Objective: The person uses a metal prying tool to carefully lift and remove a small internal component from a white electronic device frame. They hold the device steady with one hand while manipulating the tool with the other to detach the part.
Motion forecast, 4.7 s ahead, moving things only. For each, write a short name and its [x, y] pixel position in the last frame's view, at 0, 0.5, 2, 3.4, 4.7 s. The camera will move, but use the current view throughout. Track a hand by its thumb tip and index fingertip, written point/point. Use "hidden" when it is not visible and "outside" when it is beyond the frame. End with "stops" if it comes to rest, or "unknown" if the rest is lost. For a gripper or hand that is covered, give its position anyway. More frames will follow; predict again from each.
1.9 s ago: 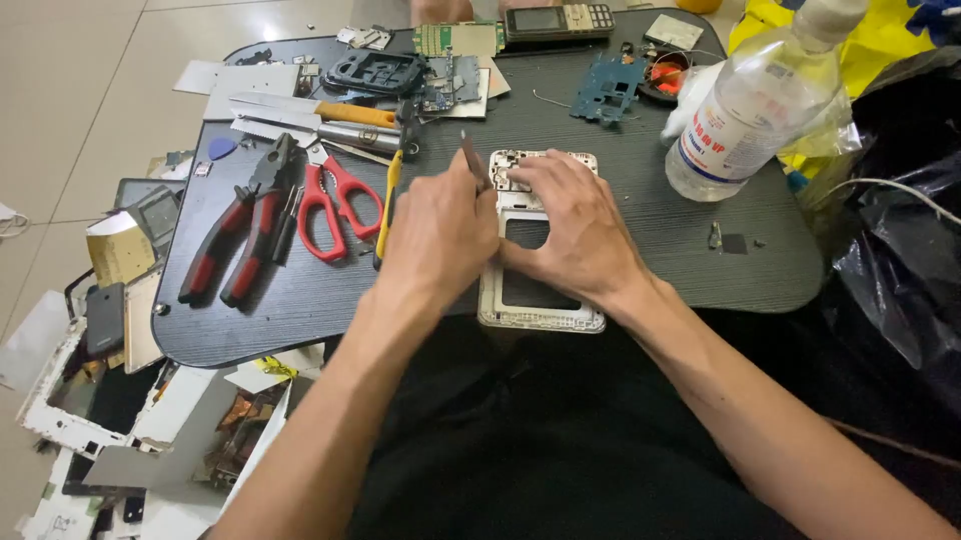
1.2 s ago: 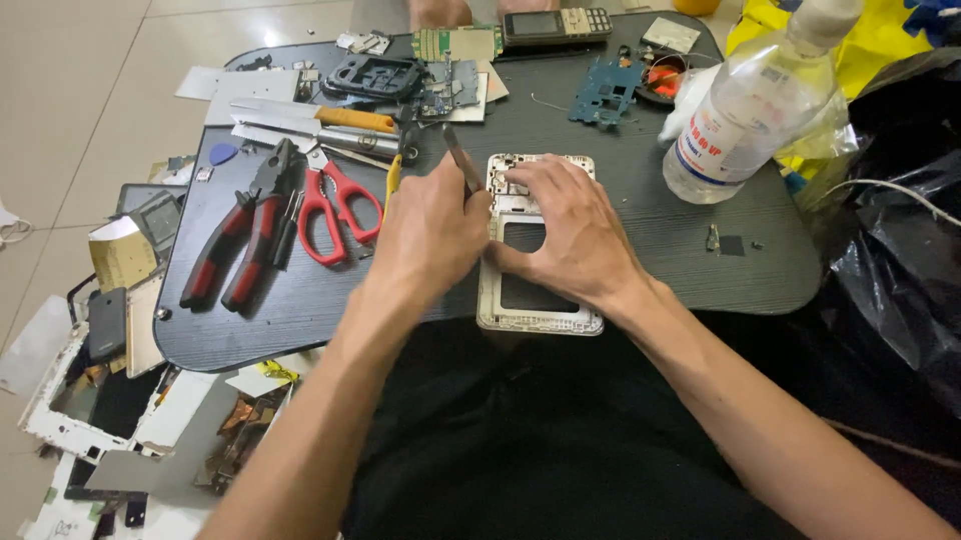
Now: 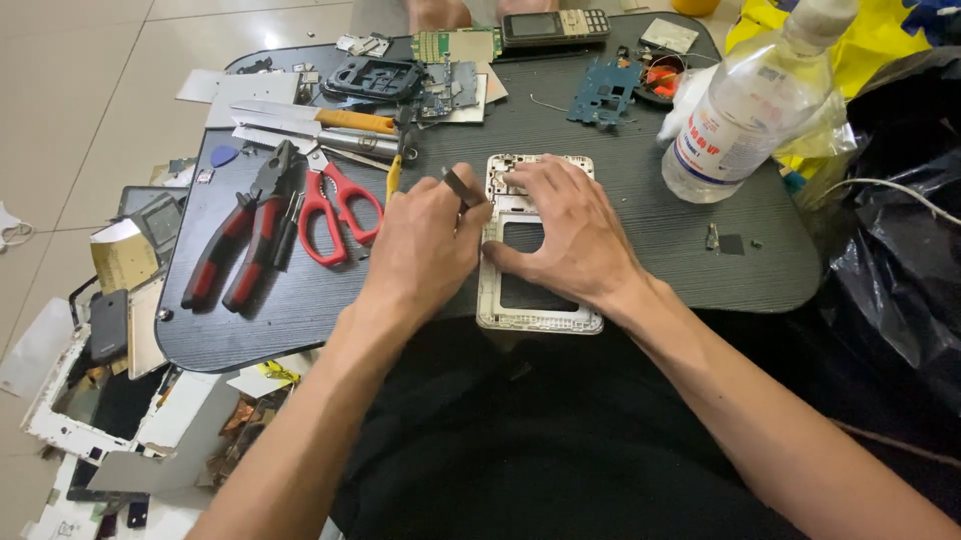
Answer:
flat metal prying tool: [461, 187] [463, 203] [438, 169] [437, 194] [417, 194]
left hand: [483, 210]/[478, 207] [490, 209]/[481, 212] [468, 190]/[469, 190] [471, 209]/[469, 207] [457, 207]/[455, 203]
right hand: [475, 252]/[507, 178] [475, 256]/[507, 178] [477, 254]/[506, 175] [500, 262]/[501, 182] [499, 258]/[500, 178]

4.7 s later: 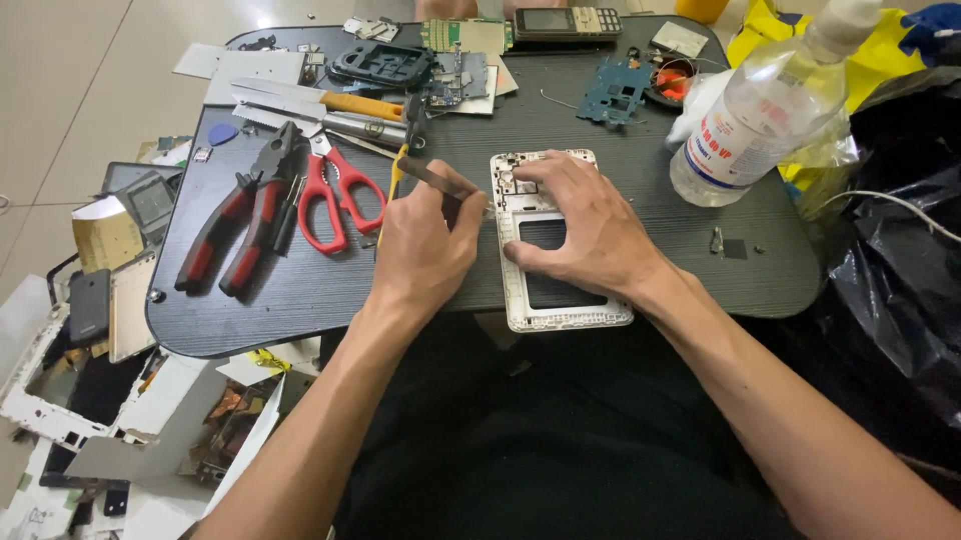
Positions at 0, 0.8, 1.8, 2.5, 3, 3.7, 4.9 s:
flat metal prying tool: [437, 180] [467, 193] [464, 202] [451, 189] [451, 188] [436, 183] [453, 186]
left hand: [476, 195]/[474, 192] [488, 206]/[486, 209] [493, 215]/[493, 212] [479, 209]/[479, 209] [486, 203]/[483, 202] [478, 197]/[475, 198] [488, 202]/[486, 201]

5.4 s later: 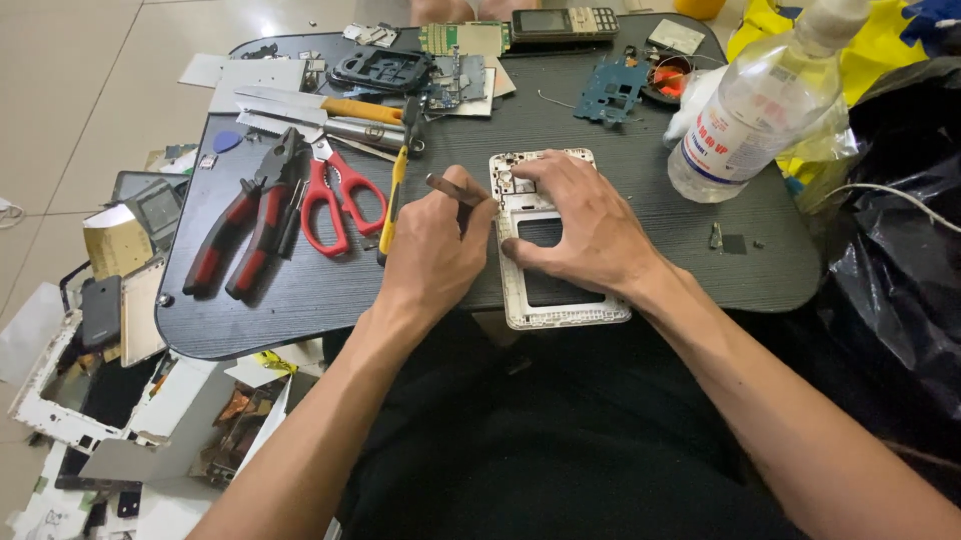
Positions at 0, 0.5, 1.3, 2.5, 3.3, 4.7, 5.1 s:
flat metal prying tool: [455, 191] [462, 198] [464, 170] [445, 175] [446, 176] [455, 181] [446, 175]
right hand: [509, 248]/[516, 170] [508, 249]/[515, 169] [506, 248]/[516, 167] [509, 241]/[504, 217] [502, 247]/[520, 163] [500, 243]/[515, 165] [508, 242]/[505, 221]

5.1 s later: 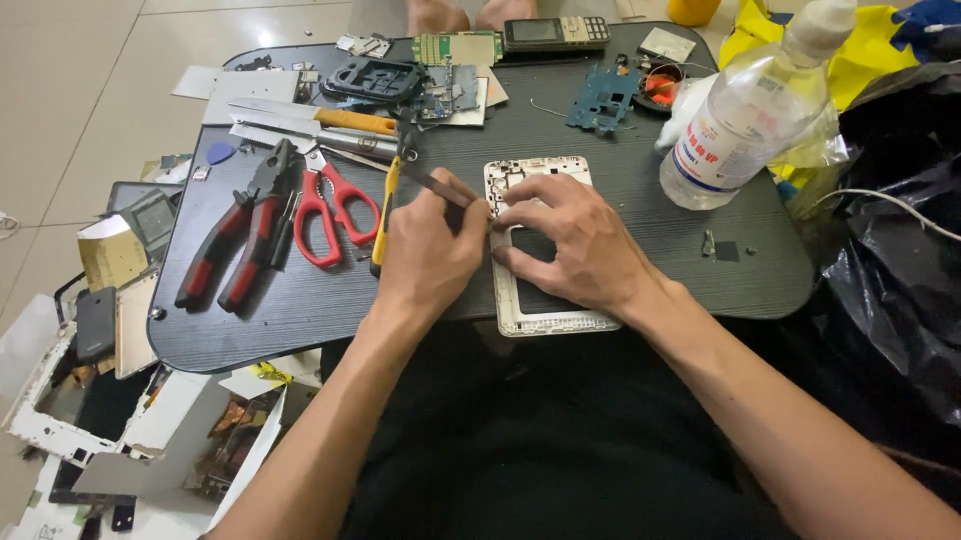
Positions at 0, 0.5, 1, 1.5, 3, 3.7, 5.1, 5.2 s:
flat metal prying tool: [440, 186] [440, 189] [431, 183] [445, 191] [478, 202] [476, 214] [471, 208] [475, 202]
right hand: [503, 251]/[499, 230] [504, 252]/[502, 228] [504, 248]/[500, 225] [494, 253]/[511, 171] [480, 261]/[512, 176] stops

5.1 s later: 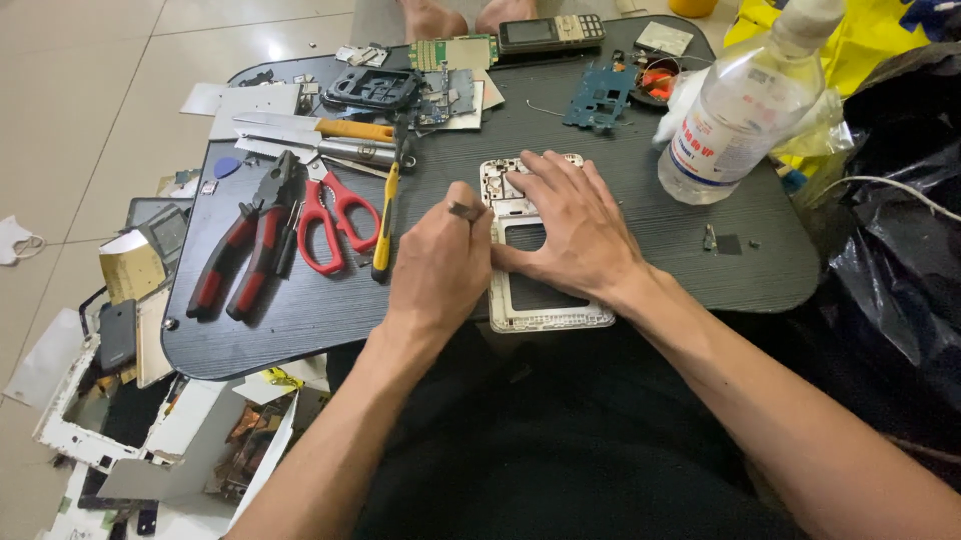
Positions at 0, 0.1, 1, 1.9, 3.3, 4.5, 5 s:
flat metal prying tool: [466, 212] [470, 205] [448, 205] [433, 198] [425, 201] [445, 204] [442, 199]
right hand: [476, 260]/[512, 176] [477, 262]/[511, 177] [477, 259]/[511, 179] [482, 254]/[502, 185] [510, 213]/[508, 218] [482, 244]/[512, 186] [484, 244]/[512, 188]

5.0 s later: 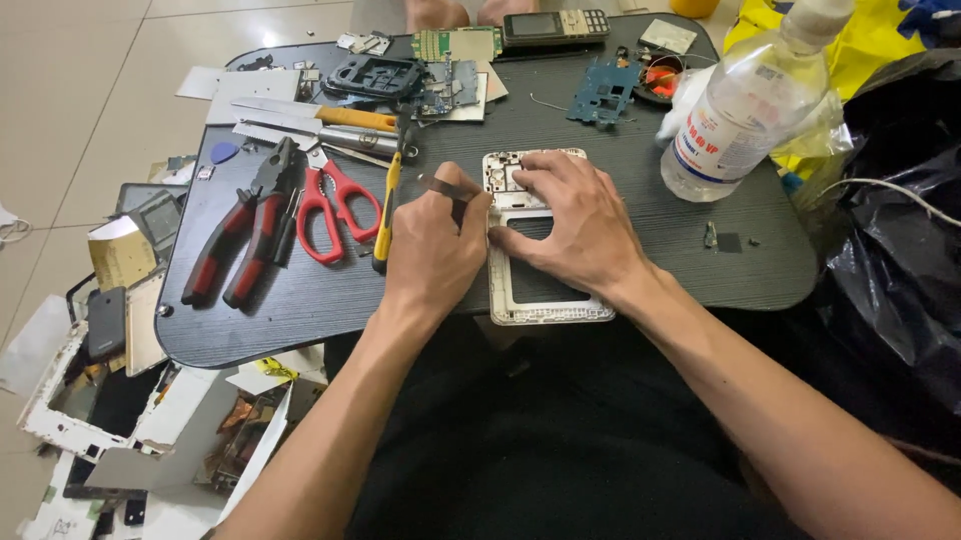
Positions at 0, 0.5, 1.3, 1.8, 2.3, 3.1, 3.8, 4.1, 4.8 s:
flat metal prying tool: [446, 187] [448, 191] [444, 190] [458, 207] [453, 200] [451, 192] [475, 258] [450, 232] [466, 169]
left hand: [482, 198]/[480, 199] [486, 201]/[483, 201] [480, 198]/[480, 198] [487, 209]/[487, 211] [485, 207]/[485, 208] [479, 201]/[479, 204] [488, 234]/[498, 239] [487, 223]/[487, 228] [485, 195]/[481, 201]
right hand: [487, 235]/[515, 179] [487, 234]/[515, 177] [490, 233]/[515, 179] [487, 235]/[515, 178] [486, 234]/[515, 176] [500, 221]/[515, 178] [512, 206]/[514, 177] stops

